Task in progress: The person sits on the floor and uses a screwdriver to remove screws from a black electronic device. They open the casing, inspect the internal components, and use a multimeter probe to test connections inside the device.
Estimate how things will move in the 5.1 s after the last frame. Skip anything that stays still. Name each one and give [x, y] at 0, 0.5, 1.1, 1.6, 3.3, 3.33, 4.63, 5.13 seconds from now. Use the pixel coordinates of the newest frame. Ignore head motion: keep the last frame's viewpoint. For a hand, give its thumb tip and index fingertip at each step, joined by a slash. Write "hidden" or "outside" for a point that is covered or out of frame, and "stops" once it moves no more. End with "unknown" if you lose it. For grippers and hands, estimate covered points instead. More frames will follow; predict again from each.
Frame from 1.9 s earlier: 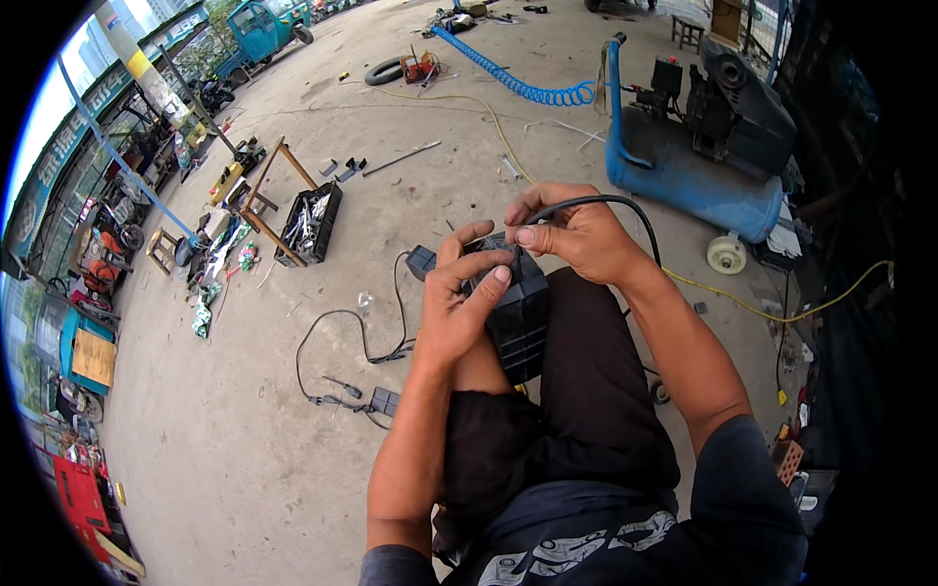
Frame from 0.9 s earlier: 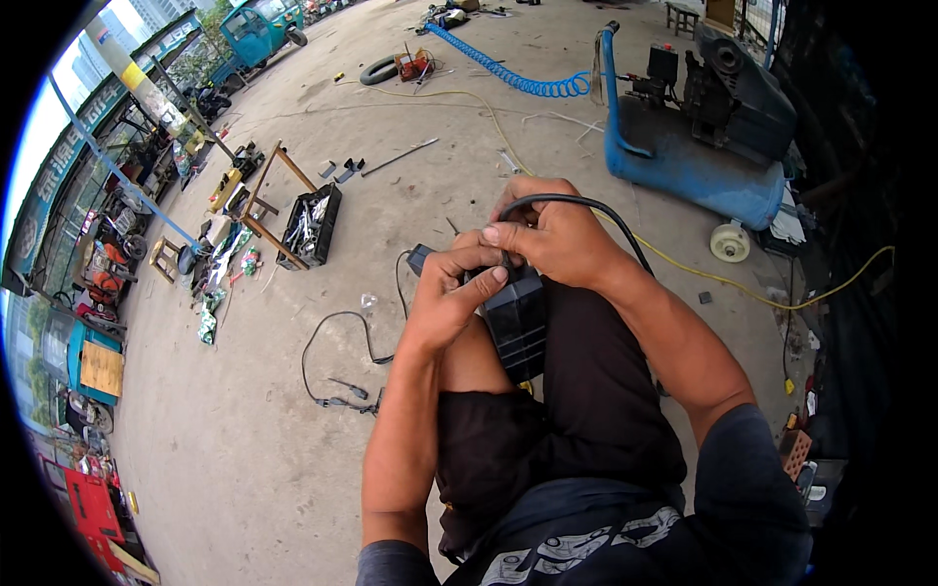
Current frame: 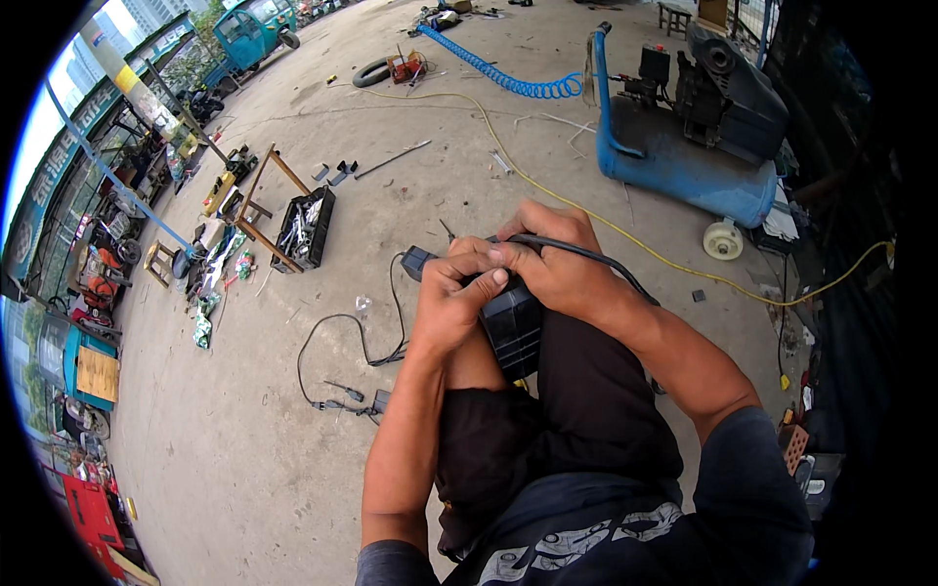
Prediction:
large black battery charger with fan vent: [511, 316] [508, 317] [511, 320] [512, 321] [508, 310] [508, 309] [496, 315] [490, 329]
left hand: [504, 278]/[507, 271] [504, 284]/[512, 271] [507, 280]/[513, 265] [509, 283]/[517, 270] [505, 232]/[491, 238] [505, 232]/[492, 237] [469, 262]/[466, 246] [470, 249]/[467, 224]
right hand: [495, 249]/[513, 241] [505, 176]/[493, 207] [503, 157]/[519, 209] [478, 173]/[503, 222] [495, 149]/[486, 171] [493, 146]/[484, 169] [391, 165]/[417, 200] [383, 205]/[409, 195]

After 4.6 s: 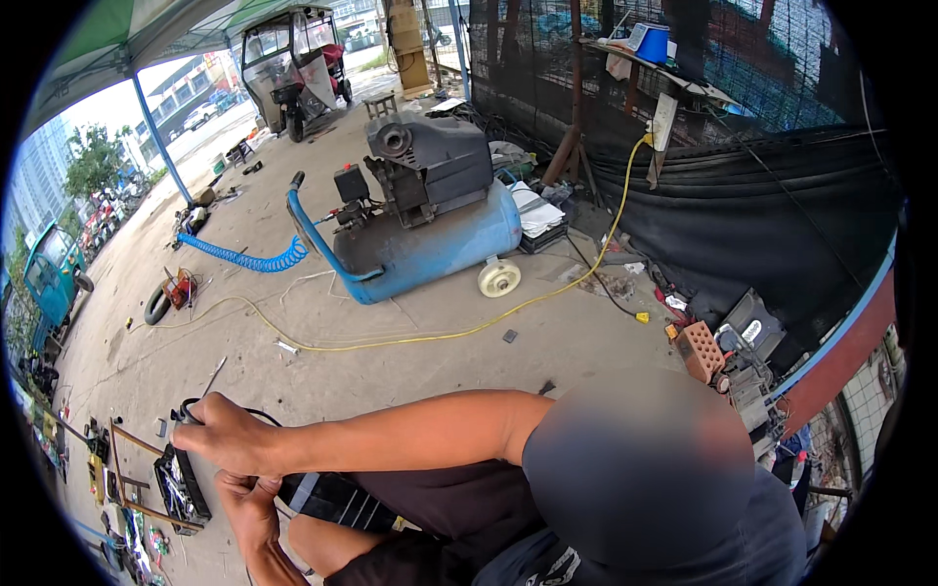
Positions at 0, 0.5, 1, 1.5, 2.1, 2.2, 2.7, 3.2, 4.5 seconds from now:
left hand: [280, 471]/[270, 460] [278, 457]/[265, 439] [290, 460]/[282, 449] [300, 454]/[290, 450] [300, 462]/[298, 459] [304, 462]/[297, 455] [304, 462]/[297, 456] [357, 496]/[267, 457] [385, 477]/[299, 446]
right hand: [177, 434]/[212, 448] [196, 462]/[209, 443] [185, 441]/[224, 449] [200, 439]/[240, 427] [229, 470]/[249, 454] [227, 471]/[254, 457] [227, 466]/[250, 457] [263, 414]/[290, 417] [376, 441]/[394, 429]

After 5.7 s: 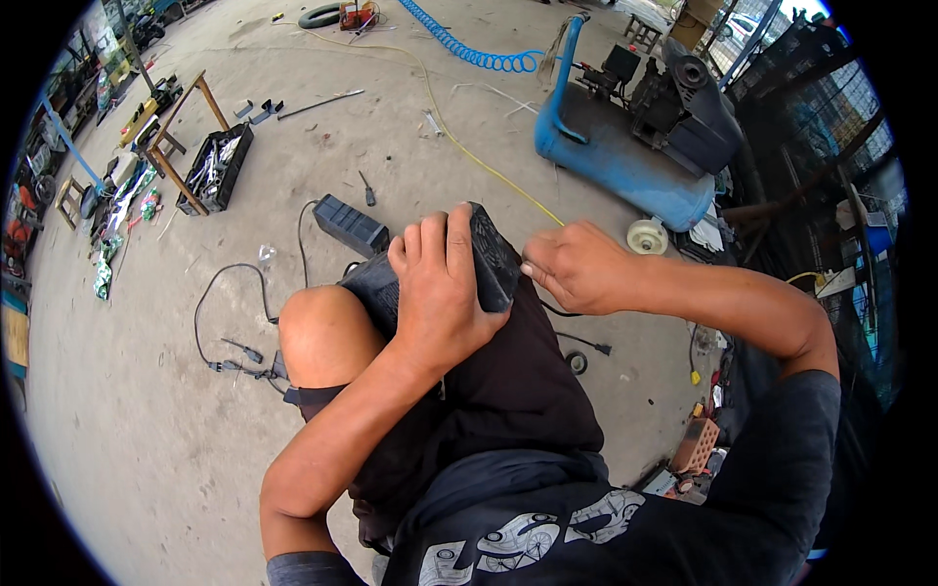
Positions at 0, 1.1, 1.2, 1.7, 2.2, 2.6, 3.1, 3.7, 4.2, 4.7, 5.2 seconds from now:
large black battery charger with fan vent: [437, 274] [422, 274] [424, 274] [428, 276] [422, 276] [417, 274] [430, 273] [429, 271] [429, 272] [427, 271] [436, 261]
left hand: [492, 295]/[467, 203] [474, 301]/[449, 207] [474, 299]/[447, 207] [478, 298]/[456, 215] [475, 301]/[459, 220] [467, 299]/[443, 216] unknown
right hand: [529, 272]/[543, 267] [529, 280]/[533, 267] [530, 279]/[532, 264] [516, 282]/[536, 280] [508, 277]/[524, 293] [504, 266]/[517, 293] [521, 277]/[525, 279] [524, 272]/[529, 276] [523, 272]/[527, 276] [521, 270]/[526, 275] [528, 274]/[528, 266]

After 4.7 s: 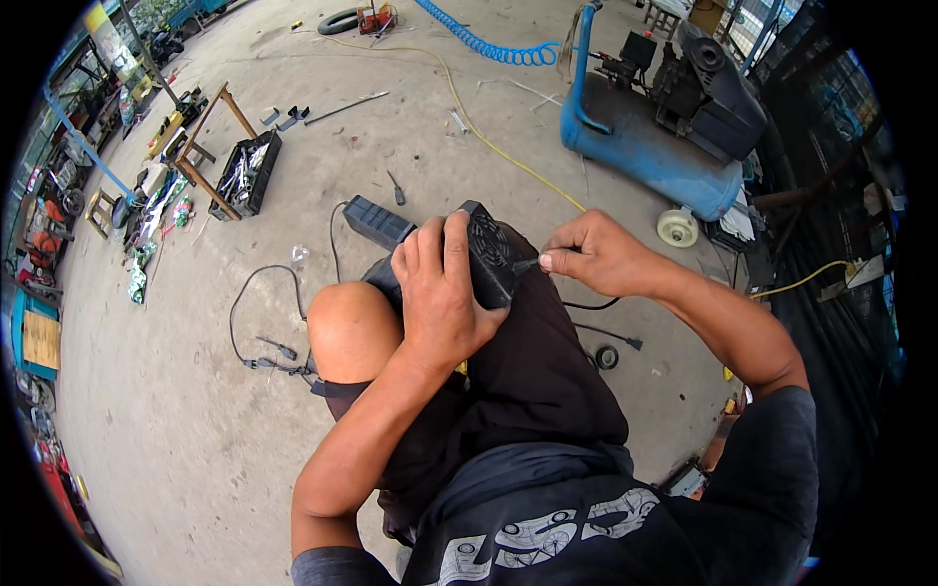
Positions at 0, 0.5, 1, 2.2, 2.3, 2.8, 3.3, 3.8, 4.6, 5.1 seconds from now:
large black battery charger with fan vent: [450, 267] [456, 257] [404, 185] [579, 26] [616, 15] [759, 2] [735, 103] [651, 262] [635, 315] [635, 323]
left hand: [489, 294]/[465, 212] [491, 280]/[434, 206] [439, 168]/[340, 125] [465, 64]/outside [449, 158]/[408, 94] [440, 262]/[430, 232] [438, 264]/[428, 236] [347, 287]/[336, 275] [379, 268]/[393, 230] [385, 261]/[406, 235]
right hand: [544, 264]/[550, 269] [548, 268]/[548, 260] [557, 171]/[559, 159] outside outside [795, 6]/outside [758, 103]/[725, 105] [668, 277]/[678, 279] [652, 335]/[647, 340] [651, 345]/[647, 352]

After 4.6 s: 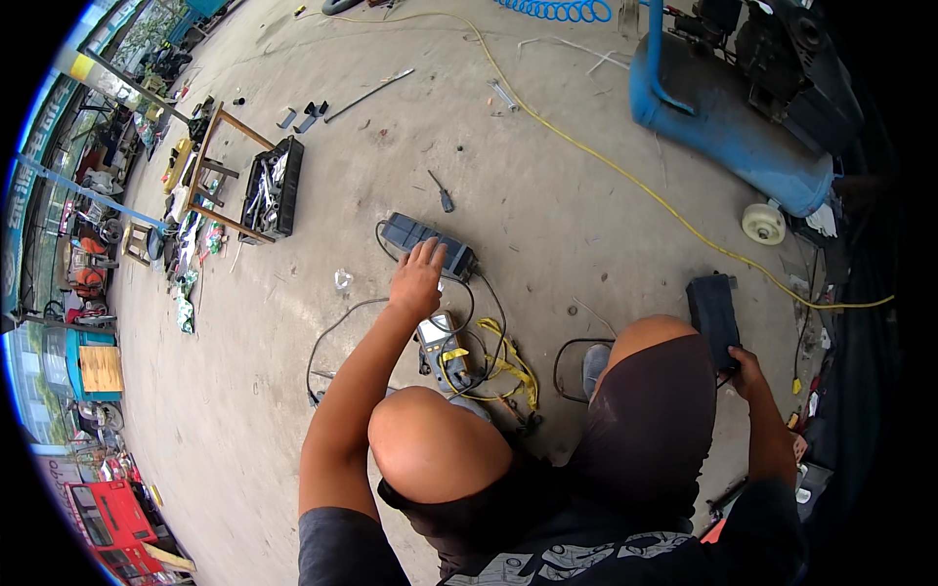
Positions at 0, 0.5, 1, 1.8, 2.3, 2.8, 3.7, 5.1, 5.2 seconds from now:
dusty dark gray ribbed charger: [429, 248] [428, 244] [414, 224] [349, 330] [339, 388] [333, 405] [310, 431] [282, 403] [282, 405]
copper-tipped multimeter probe with yellow leads: [517, 374] [517, 374] [517, 374] [517, 374] [517, 374] [517, 374] [517, 374] [502, 298] [499, 288]
left hand: [433, 293]/[443, 247] [439, 277]/[460, 244] [418, 248]/[392, 203] [365, 286]/[299, 222] [357, 331]/[292, 270] [356, 343]/[291, 287] [366, 336]/[291, 289] [344, 335]/[277, 292] [343, 336]/[277, 292]
right hand: [730, 346]/[723, 347] [728, 355]/[722, 356] [733, 351]/[746, 348] [739, 339]/[746, 314] [756, 341]/[758, 320] [750, 329]/[765, 321] [536, 416]/[542, 403] [497, 289]/[495, 278] [497, 276]/[494, 265]

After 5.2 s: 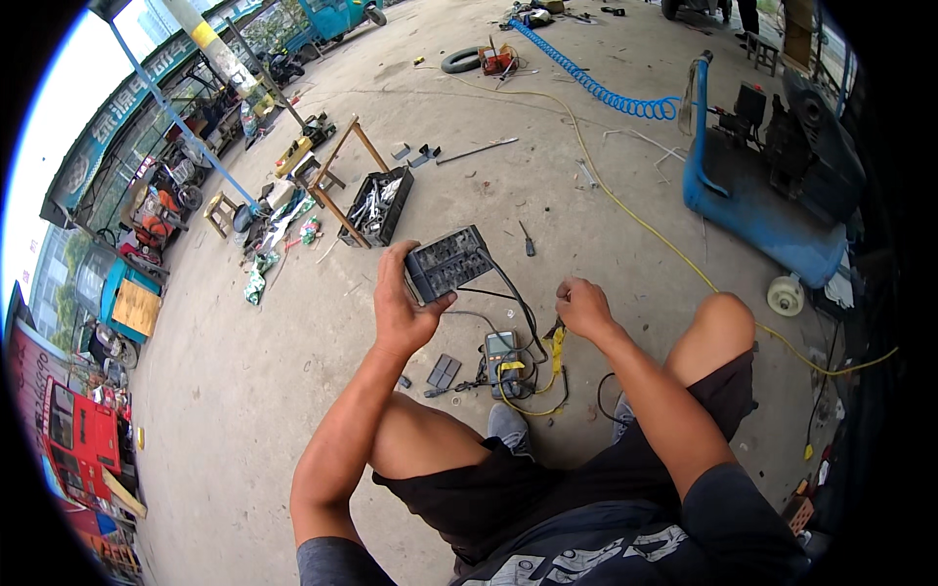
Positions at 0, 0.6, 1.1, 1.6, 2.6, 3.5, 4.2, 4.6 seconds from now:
dusty dark gray ribbed charger: [448, 264] [451, 270] [464, 277] [470, 279] [484, 283] stops
copper-tipped multimeter probe with yellow leads: [560, 315] [534, 249] [518, 257] [512, 261] [523, 271] [522, 272] [521, 266] [522, 261]
left hand: [448, 296]/[417, 243] [446, 299]/[421, 248] [451, 305]/[439, 249] [456, 308]/[446, 251] [468, 311]/[465, 255] stops
right hand: [561, 302]/[560, 294] [537, 260]/[525, 244] [529, 259]/[516, 251] [523, 261]/[514, 254] [527, 273]/[523, 267] [526, 274]/[523, 268] [526, 267]/[525, 264] [529, 262]/[524, 257]

